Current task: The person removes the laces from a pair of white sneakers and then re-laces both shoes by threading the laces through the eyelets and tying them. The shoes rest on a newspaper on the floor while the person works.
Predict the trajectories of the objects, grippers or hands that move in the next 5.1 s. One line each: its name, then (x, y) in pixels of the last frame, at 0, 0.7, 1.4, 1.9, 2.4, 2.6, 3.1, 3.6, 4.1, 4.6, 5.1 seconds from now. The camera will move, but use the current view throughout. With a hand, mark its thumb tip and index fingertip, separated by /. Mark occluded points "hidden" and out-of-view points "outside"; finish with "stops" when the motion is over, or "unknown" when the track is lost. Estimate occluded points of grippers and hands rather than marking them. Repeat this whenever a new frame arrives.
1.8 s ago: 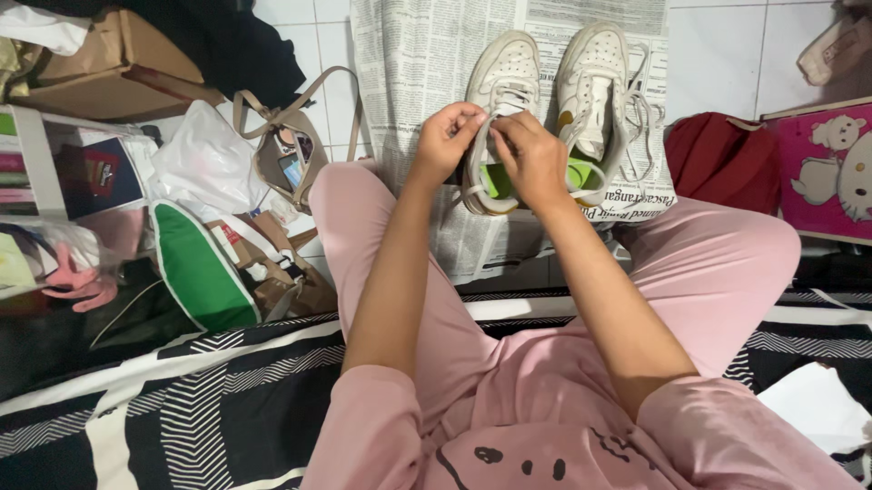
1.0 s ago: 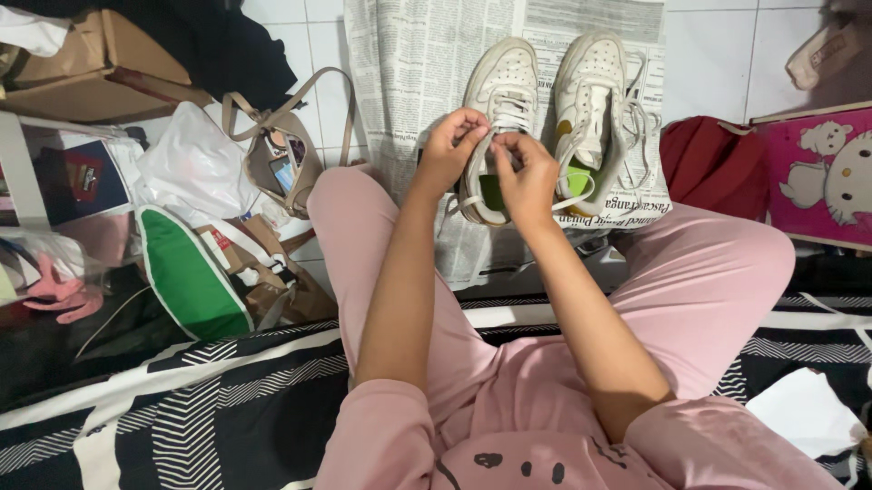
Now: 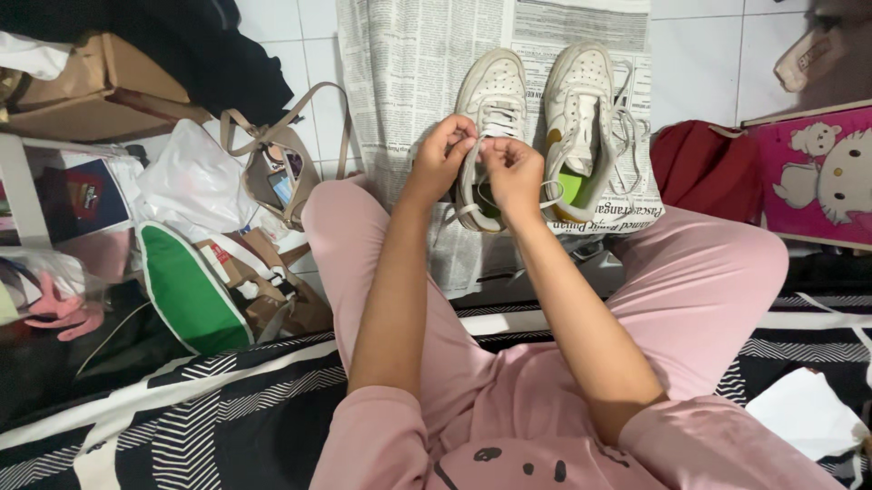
white sneaker with green insole: (490, 136) (486, 138) (487, 138) (488, 136) (491, 141) (491, 141) (492, 144) (528, 176) (513, 154) (489, 143) (484, 137)
white shoelace: (492, 132) (491, 132) (491, 132) (493, 130) (489, 136) (488, 143) (540, 198) (581, 190) (583, 182) (546, 176) (498, 135)
left hand: (473, 141)/(474, 135) (477, 144)/(479, 137) (474, 141)/(475, 137) (480, 144)/(483, 137) (441, 114)/(443, 114) (395, 97)/(401, 88) outside (705, 216)/(689, 197) (508, 199)/(501, 172) (474, 164)/(452, 128) (470, 165)/(453, 139)
right hand: (485, 141)/(481, 140) (493, 152)/(496, 145) (487, 147)/(484, 148) (492, 151)/(495, 146) (508, 139)/(504, 132) (556, 131)/(552, 120) (522, 169)/(506, 140) (542, 174)/(533, 120) (774, 146)/(748, 148) outside/(842, 170) (865, 122)/(845, 133)

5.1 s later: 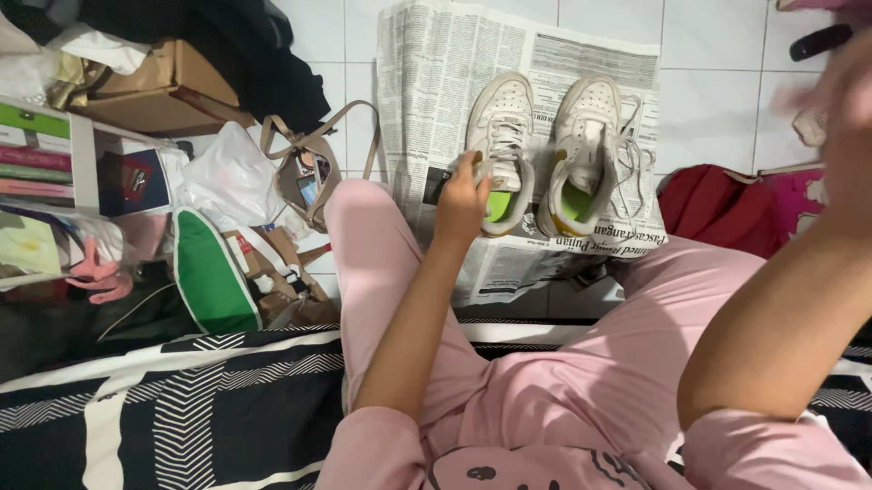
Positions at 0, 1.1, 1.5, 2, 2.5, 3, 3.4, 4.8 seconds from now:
white shoelace: (510, 140) (542, 157) (532, 159) (513, 157) (495, 137) (473, 136) (491, 136) (505, 134)
left hand: (487, 177)/(473, 151) (580, 339)/(563, 334) (494, 266)/(491, 266) (503, 193)/(513, 173) (498, 239)/(505, 240) (518, 243)/(500, 227) (483, 174)/(483, 172) (511, 178)/(500, 166)
right hand: (836, 143)/(822, 155) (523, 279)/(509, 246) (612, 266)/(595, 268) (643, 282)/(629, 295) (554, 170)/(561, 167) (531, 162)/(537, 153) (539, 163)/(534, 156) (535, 164)/(532, 159)

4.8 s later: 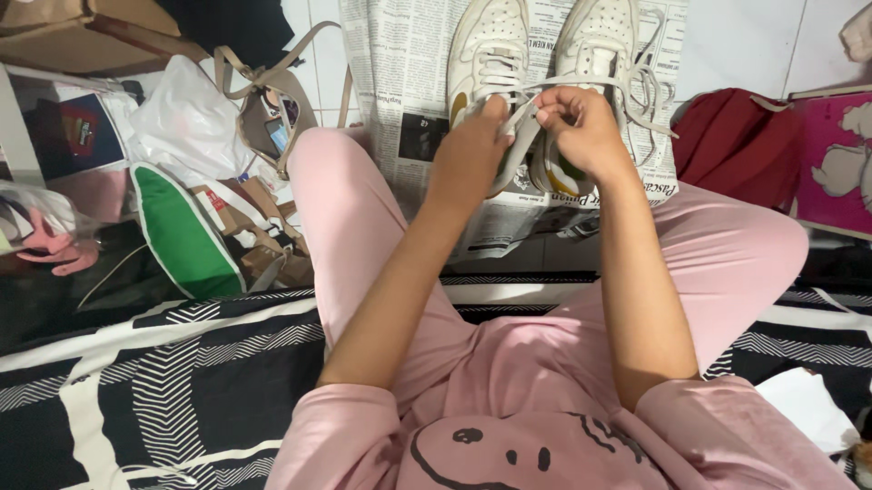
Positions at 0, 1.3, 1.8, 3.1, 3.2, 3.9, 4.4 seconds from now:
left hand: (511, 134)/(498, 120) (520, 108)/(514, 108) (518, 110)/(520, 102) (514, 113)/(505, 112) (514, 112)/(510, 111) (511, 116)/(507, 123) (514, 115)/(508, 116)

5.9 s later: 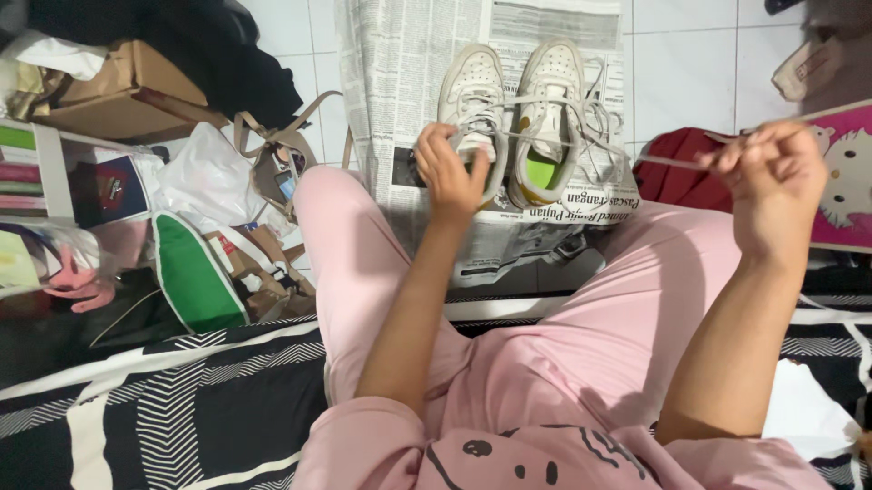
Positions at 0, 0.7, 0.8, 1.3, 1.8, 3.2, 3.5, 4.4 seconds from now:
white shoelace: (488, 125) (490, 124) (485, 122) (480, 115) (471, 108) hidden (491, 149) (443, 115)
left hand: (481, 149)/(452, 127) (426, 64)/(449, 89) (387, 70)/(417, 92) (363, 121)/(390, 127) (299, 160)/(341, 163) unknown
right hand: (747, 138)/(750, 150) (768, 129)/(772, 129) (776, 110)/(783, 106) (763, 112)/(768, 111) (801, 127)/(777, 147) (535, 129)/(521, 106) (495, 121)/(477, 100) (442, 83)/(403, 51)

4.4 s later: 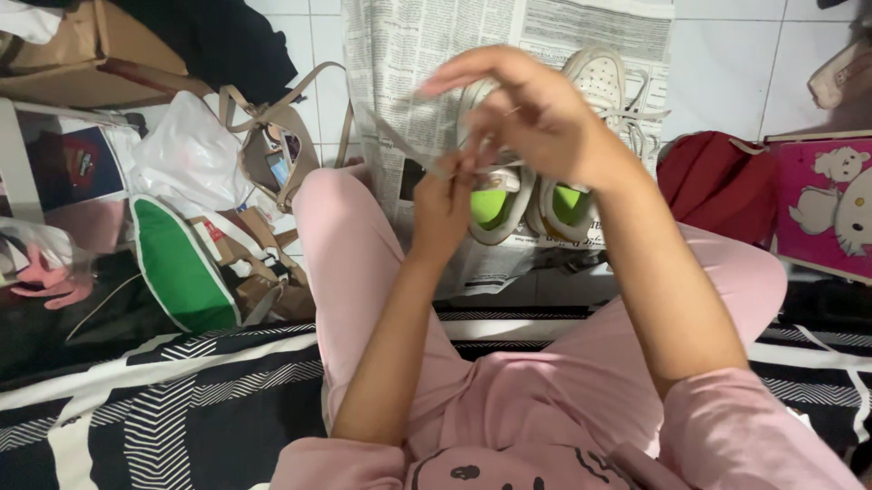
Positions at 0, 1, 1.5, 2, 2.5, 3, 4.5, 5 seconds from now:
white sneaker with green insole: (496, 166) (498, 141) (504, 143) (504, 130) (498, 148) (498, 147) (498, 147) (516, 150)
white shoelace: (480, 158) (505, 142) (524, 144) (546, 158) (524, 184) (508, 142) (507, 144) (526, 157)
left hand: (470, 166)/(477, 166) (477, 161)/(468, 150) (503, 129)/(505, 118) (544, 226)/(546, 207) (493, 270)/(494, 266) (517, 185)/(508, 185) (527, 170)/(517, 171) (528, 210)/(474, 158)
right hand: (490, 133)/(450, 96) (582, 182)/(582, 174) (808, 154)/(792, 169) (556, 182)/(564, 176) (535, 170)/(540, 165) (538, 167)/(541, 163) (545, 168)/(545, 163) (649, 165)/(642, 168)

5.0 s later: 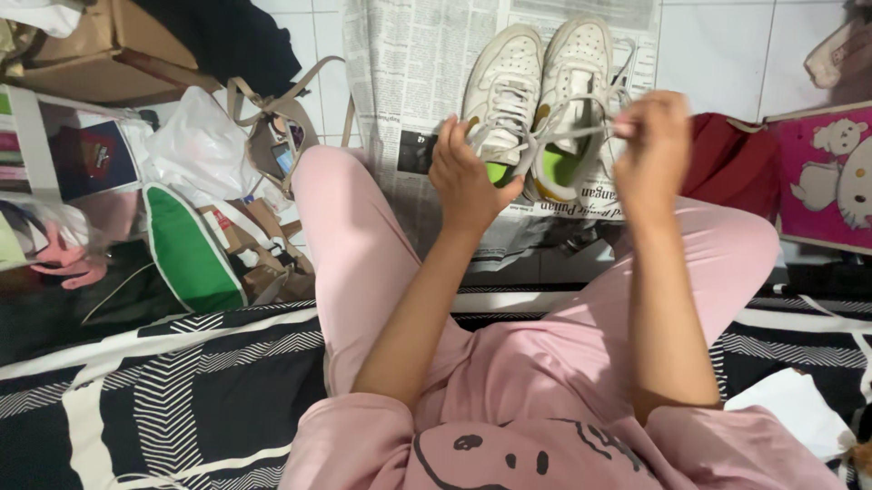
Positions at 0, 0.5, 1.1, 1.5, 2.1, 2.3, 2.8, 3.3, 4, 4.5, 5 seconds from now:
white sneaker with green insole: (501, 112) (492, 116) (491, 128) (485, 117) (483, 120) (485, 123) (484, 120) (487, 120) (484, 115) (489, 118) (501, 132)
white shoelace: (512, 120) (506, 124) (506, 119) (508, 122) (501, 120) (488, 120) (499, 124) (494, 121) (489, 113) (496, 114) (500, 138)
left hand: (518, 174)/(461, 121) (502, 168)/(457, 132) (473, 155)/(466, 139) (474, 155)/(470, 143) (479, 151)/(468, 132) (478, 150)/(466, 133) (478, 149)/(465, 133) (472, 144)/(465, 130) (470, 137)/(467, 122) (469, 131)/(471, 126) (385, 89)/(393, 86)
right hand: (632, 118)/(625, 120) (829, 248)/(816, 254) (639, 97)/(622, 140) (617, 76)/(613, 112) (823, 8)/(776, 50) outside/(754, 47) (569, 159)/(555, 148) (526, 137)/(523, 131) (485, 140)/(491, 133) (483, 139)/(487, 132) (465, 197)/(484, 190)

